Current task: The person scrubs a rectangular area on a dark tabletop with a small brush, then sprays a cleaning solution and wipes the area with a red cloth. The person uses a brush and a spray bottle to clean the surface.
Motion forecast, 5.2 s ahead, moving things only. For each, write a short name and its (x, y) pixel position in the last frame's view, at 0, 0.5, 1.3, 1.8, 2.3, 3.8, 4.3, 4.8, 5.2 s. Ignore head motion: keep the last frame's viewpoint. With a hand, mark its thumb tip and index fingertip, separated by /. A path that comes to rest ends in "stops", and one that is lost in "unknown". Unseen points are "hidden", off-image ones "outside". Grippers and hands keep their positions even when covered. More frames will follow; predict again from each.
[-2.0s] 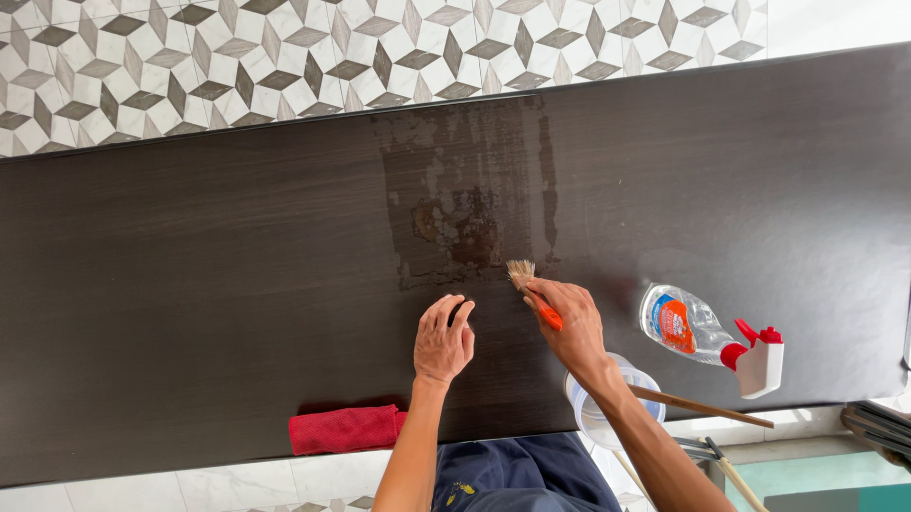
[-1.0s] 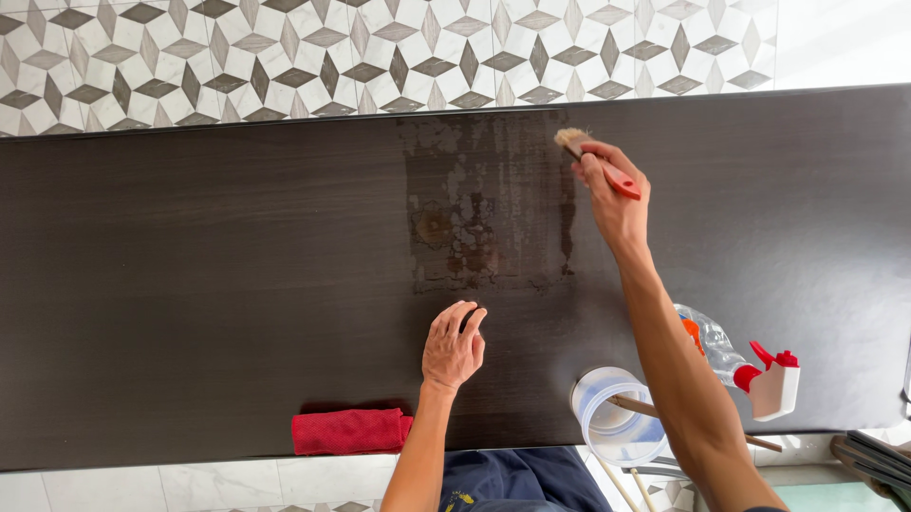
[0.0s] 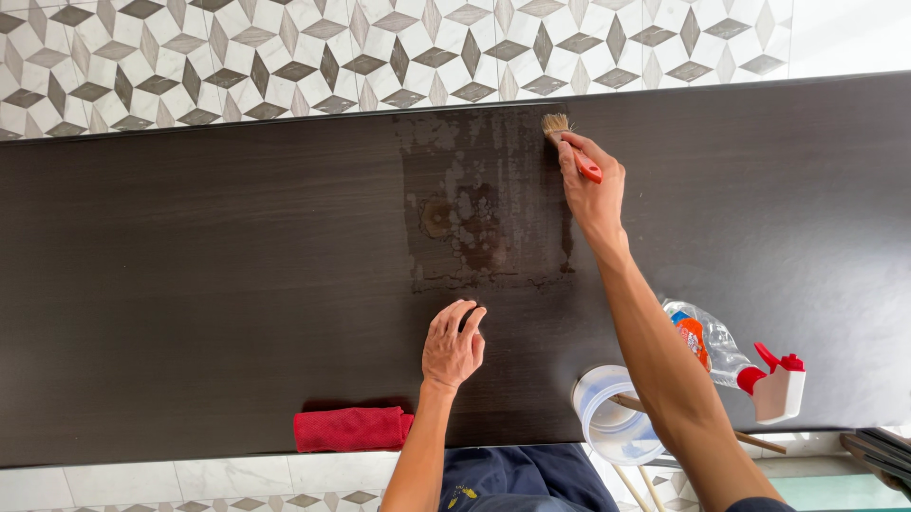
small paintbrush with red handle: (572, 148) (571, 158) (571, 178) (571, 193) (569, 207) (569, 247) (567, 256) (566, 270) (565, 281)
right hand: (563, 143)/(565, 133) (564, 154)/(565, 143) (565, 175)/(565, 163) (564, 189)/(564, 176) (562, 203)/(562, 190) (561, 243)/(563, 228) (559, 252)/(560, 239) (559, 266)/(560, 253) (557, 275)/(557, 261)

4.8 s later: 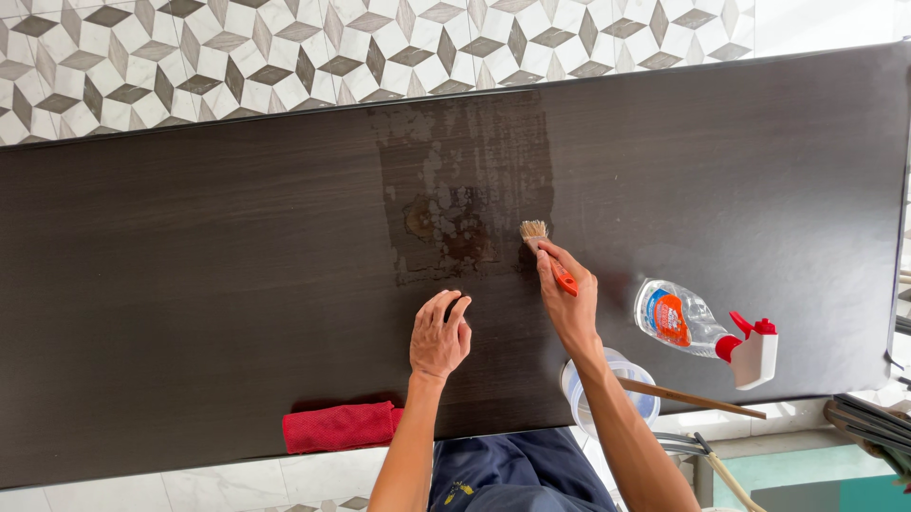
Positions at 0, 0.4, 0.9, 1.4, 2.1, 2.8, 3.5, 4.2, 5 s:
small paintbrush with red handle: (548, 257) (552, 269) (553, 284) (548, 298) (607, 354) (650, 426) (645, 396) (647, 390) (649, 383)
red cloth: (340, 428) (340, 428) (340, 428) (340, 428) (340, 428) (340, 428) (368, 420) (364, 424) (365, 411)
left hand: (461, 320)/(466, 297) (459, 319)/(464, 297) (458, 317)/(463, 297) (457, 310)/(462, 291) (451, 309)/(455, 288) (399, 348)/(404, 331) (384, 385)/(381, 361) (393, 408)/(384, 364) (375, 384)/(379, 367)
right hand: (541, 254)/(541, 241) (539, 263)/(539, 249) (540, 276)/(537, 265) (538, 280)/(535, 271) (595, 323)/(599, 300) (632, 394)/(633, 372) (629, 367)/(633, 358) (630, 358)/(644, 354) (635, 359)/(637, 346)

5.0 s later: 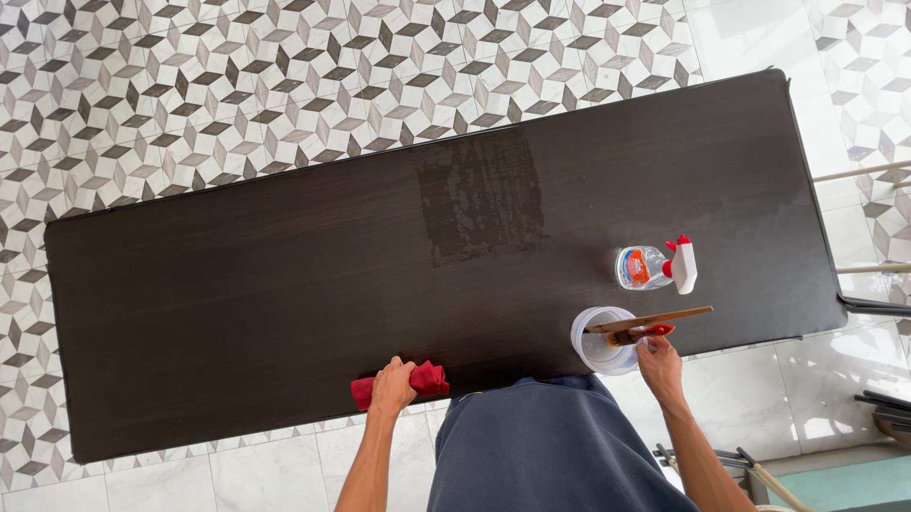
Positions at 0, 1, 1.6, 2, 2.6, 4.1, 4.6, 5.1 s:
small paintbrush with red handle: (641, 334) (712, 318) stops
red cloth: (400, 385) (494, 321) (531, 299) (528, 281) (525, 288) (525, 283) (536, 284) (544, 282)
clear spray bottle with red and white trigger: (655, 267) (655, 267) (655, 267) (585, 242) (584, 242) (648, 279) stops
left hand: (410, 384)/(413, 369) (489, 309)/(482, 295) (512, 279)/(513, 271) (513, 260)/(514, 254) (500, 268)/(506, 262) (493, 257)/(514, 249) (509, 247)/(529, 233) (496, 240)/(521, 234)
right hand: (639, 339)/(642, 332) (710, 323)/(721, 324) (618, 292)/(631, 305) (549, 255)/(557, 214) (555, 251)/(554, 220) (701, 277)/(704, 259) (553, 269)/(556, 237) (551, 263)/(548, 249)

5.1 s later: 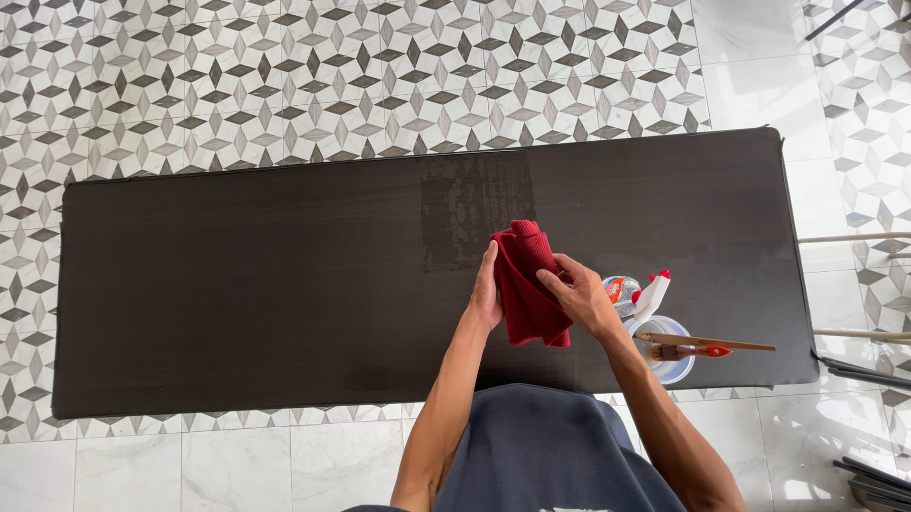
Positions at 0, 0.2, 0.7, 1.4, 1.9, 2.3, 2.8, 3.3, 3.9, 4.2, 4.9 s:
red cloth: (531, 283) (540, 279) (535, 270) (506, 256) (498, 228) (494, 216) (490, 218) (490, 219) (491, 224) (485, 232) (476, 243)
clear spray bottle with red and white trigger: (629, 297) (629, 297) (629, 297) (631, 294) (583, 269) (536, 297) (539, 300) (545, 298) (542, 298) (564, 279) (627, 263)
left hand: (492, 245)/(519, 246) (514, 254)/(526, 249) (527, 265)/(522, 245) (495, 250)/(498, 235) (485, 221)/(488, 207) (472, 210)/(481, 197) (469, 212)/(478, 197) (469, 214)/(479, 200) (470, 218)/(479, 205) (461, 227)/(472, 213) (451, 237)/(464, 224)
right hand: (541, 270)/(540, 259) (552, 262)/(549, 255) (588, 275)/(579, 271) (617, 291)/(654, 269) (581, 256)/(582, 236) (522, 285)/(513, 256) (523, 282)/(515, 265) (528, 281)/(520, 265) (528, 282)/(522, 259) (560, 267)/(571, 242) (627, 247)/(645, 245)

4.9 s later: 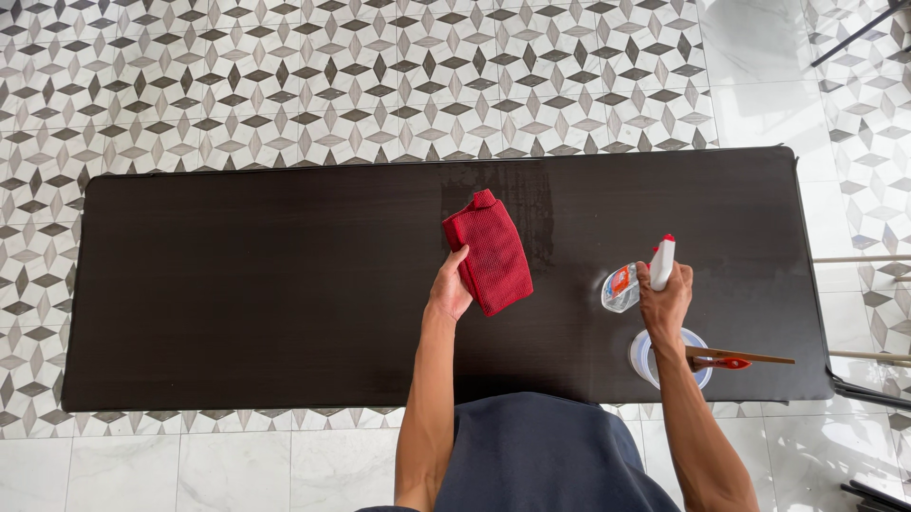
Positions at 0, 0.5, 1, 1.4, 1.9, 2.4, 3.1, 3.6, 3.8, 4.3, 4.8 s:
red cloth: (488, 253) (494, 256) (500, 260) (515, 274) (525, 283) (533, 280) (516, 248) (490, 204) (488, 186) stops
clear spray bottle with red and white trigger: (638, 279) (656, 283) (662, 288) (663, 299) stops
left hand: (465, 246)/(477, 235) (476, 251)/(479, 235) (483, 253)/(489, 239) (496, 263)/(506, 250) (502, 273)/(510, 261) (474, 265)/(487, 255) (487, 238)/(485, 236) (457, 212)/(457, 201) (464, 202)/(456, 185) (458, 214)/(468, 184) (472, 196)/(467, 177)
right hand: (638, 264)/(655, 262) (658, 275)/(689, 264) (665, 290)/(710, 274) (628, 285)/(654, 258) (541, 299)/(535, 282) (561, 289)/(538, 270) (540, 244)/(521, 235) (518, 197)/(502, 192) (516, 181)/(499, 173) (514, 209)/(497, 189) (498, 192)/(498, 173)

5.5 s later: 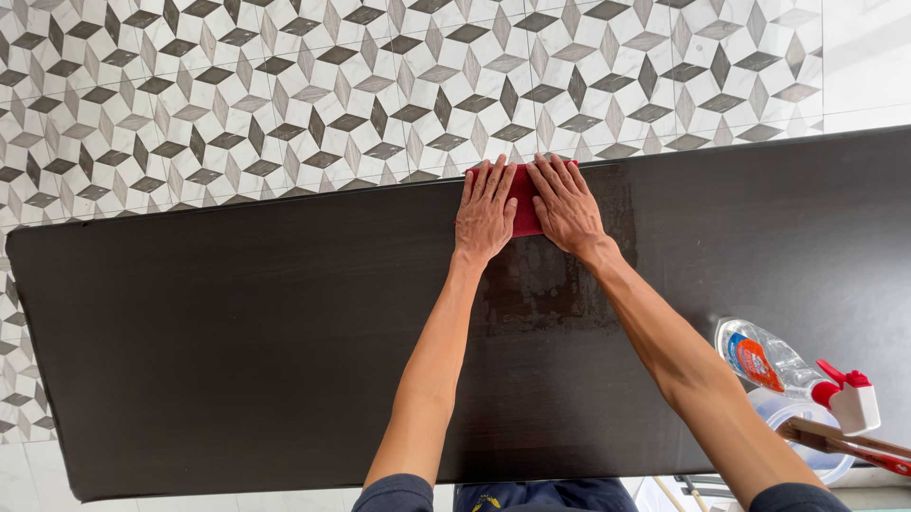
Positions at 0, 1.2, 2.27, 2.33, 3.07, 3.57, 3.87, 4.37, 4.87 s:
red cloth: (524, 199) (518, 202) (518, 209) (518, 210) (518, 218) (519, 223) (519, 226) (519, 233) (520, 239)
right hand: (536, 197)/(532, 161) (532, 200)/(529, 166) (531, 209)/(528, 174) (531, 209)/(528, 174) (532, 216)/(529, 182) unknown

